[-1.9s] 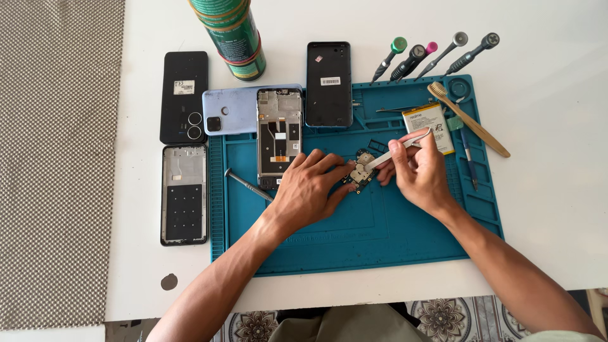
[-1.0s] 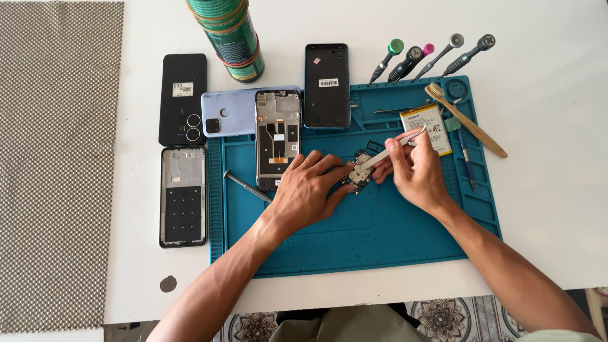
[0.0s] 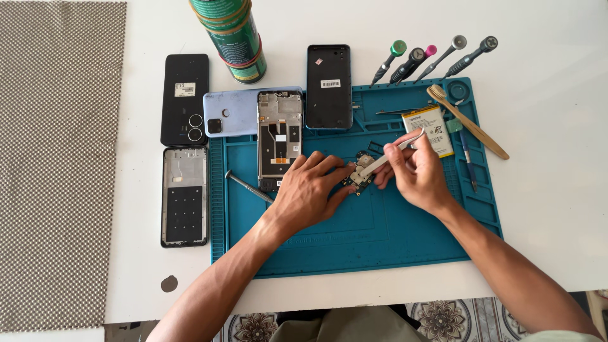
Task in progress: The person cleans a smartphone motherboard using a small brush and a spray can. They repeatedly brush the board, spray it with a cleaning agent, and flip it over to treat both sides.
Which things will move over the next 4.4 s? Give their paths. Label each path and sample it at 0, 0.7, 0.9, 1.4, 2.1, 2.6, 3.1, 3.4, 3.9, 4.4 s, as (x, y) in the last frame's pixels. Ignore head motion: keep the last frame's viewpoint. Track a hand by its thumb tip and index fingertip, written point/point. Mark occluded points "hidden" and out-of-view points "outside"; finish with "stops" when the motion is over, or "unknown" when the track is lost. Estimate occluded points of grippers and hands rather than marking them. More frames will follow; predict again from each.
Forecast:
curved metal tweezers: (391, 154) (392, 152) (402, 148) (409, 143) (412, 142) (396, 150) (392, 153) (392, 152) (389, 156) (403, 145)
left hand: (352, 189)/(350, 169) (351, 190)/(352, 161) (355, 190)/(356, 175) (354, 185)/(347, 181) (339, 165)/(339, 157) (345, 170)/(343, 164) (347, 174)/(346, 163) (344, 175)/(345, 163) (340, 183)/(352, 163) (332, 166)/(340, 154)
right hand: (388, 150)/(395, 147) (390, 150)/(394, 147) (400, 144)/(405, 138) (408, 140)/(411, 134) (410, 138)/(414, 131) (392, 147)/(398, 144) (390, 148)/(395, 145) (390, 147)/(394, 145) (387, 153)/(390, 150) (400, 143)/(403, 137)

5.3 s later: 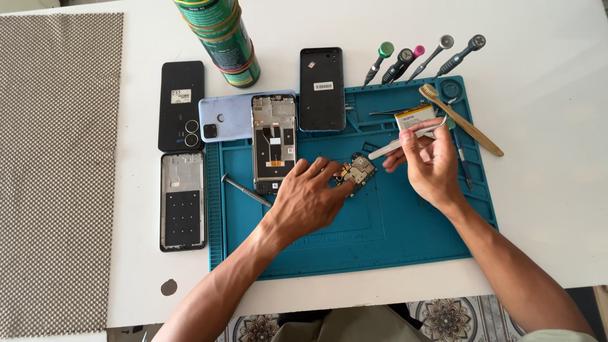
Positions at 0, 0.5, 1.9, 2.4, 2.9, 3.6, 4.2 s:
curved metal tweezers: (406, 142) (406, 141) (385, 157) (393, 152) (390, 152) (387, 154) (421, 147)
left hand: (345, 193)/(351, 180) (344, 194)/(353, 175) (346, 193)/(338, 177) (358, 210)/(335, 191) (355, 207)/(343, 155) (361, 210)/(343, 161) (357, 200)/(340, 157)
right hand: (405, 136)/(410, 130) (407, 136)/(412, 129) (381, 153)/(387, 152) (389, 149)/(397, 145) (387, 149)/(392, 143) (380, 149)/(388, 147) (419, 133)/(415, 133)

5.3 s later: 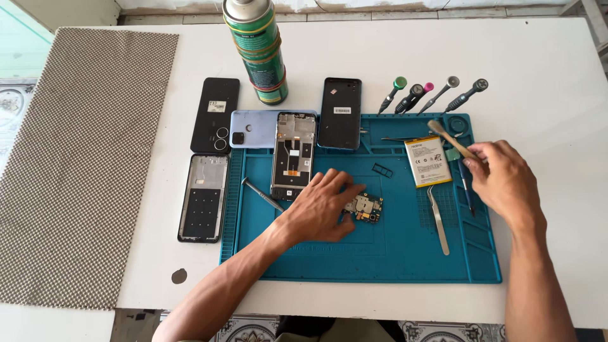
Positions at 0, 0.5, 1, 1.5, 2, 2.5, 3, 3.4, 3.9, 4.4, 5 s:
smartphone motherboard: (364, 206) (346, 157) (350, 161) (347, 156) (348, 162) (350, 161) (354, 160) (348, 158) (349, 158) (351, 160) (368, 184)
wooden toothbrush: (460, 147) (419, 156) (386, 164) (374, 171) (383, 167) (373, 173) (367, 181) (377, 172) (383, 167) (381, 170) (403, 179)
left hand: (345, 217)/(359, 187) (342, 173)/(340, 160) (342, 175)/(347, 159) (340, 173)/(342, 157) (342, 179)/(346, 162) (342, 181)/(344, 160) (341, 180)/(342, 158) (342, 179)/(343, 154) (338, 177)/(341, 159) (340, 181)/(345, 162) (360, 200)/(364, 174)
right hand: (467, 160)/(474, 151) (428, 170)/(429, 157) (396, 178)/(389, 165) (387, 190)/(378, 175) (395, 182)/(387, 170) (386, 187)/(374, 179) (384, 194)/(373, 186) (388, 188)/(380, 175) (394, 184)/(388, 172) (389, 188)/(382, 176) (370, 197)/(380, 164)

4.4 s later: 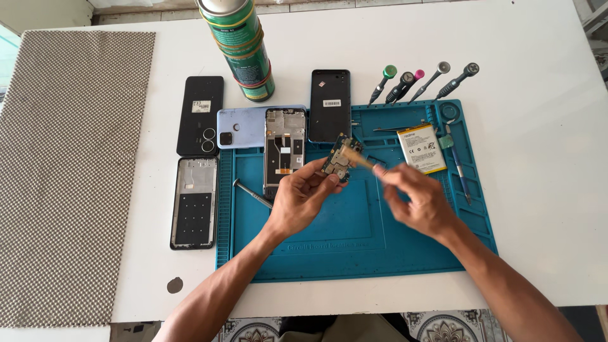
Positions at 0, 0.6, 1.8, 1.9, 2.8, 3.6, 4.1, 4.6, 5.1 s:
smartphone motherboard: (342, 159) (361, 182) (359, 184) (358, 184) (361, 192) (361, 188) (348, 176) (297, 140) (299, 142)
wooden toothbrush: (373, 167) (396, 175) (392, 180) (391, 180) (389, 177) (392, 179) (377, 168) (337, 229) (337, 225)
left hand: (332, 181)/(336, 161) (353, 199)/(356, 172) (348, 189)/(352, 184) (348, 188)/(352, 183) (351, 195)/(355, 189) (346, 194)/(351, 180) (339, 181)/(344, 176) (289, 147)/(297, 145) (290, 148)/(299, 143)
right hand: (383, 185)/(374, 173) (363, 196)/(371, 160) (373, 182)/(376, 189) (373, 183)/(377, 190) (365, 193)/(370, 180) (368, 187)/(374, 183) (382, 177)/(378, 159) (355, 238)/(337, 229) (350, 230)/(338, 223)

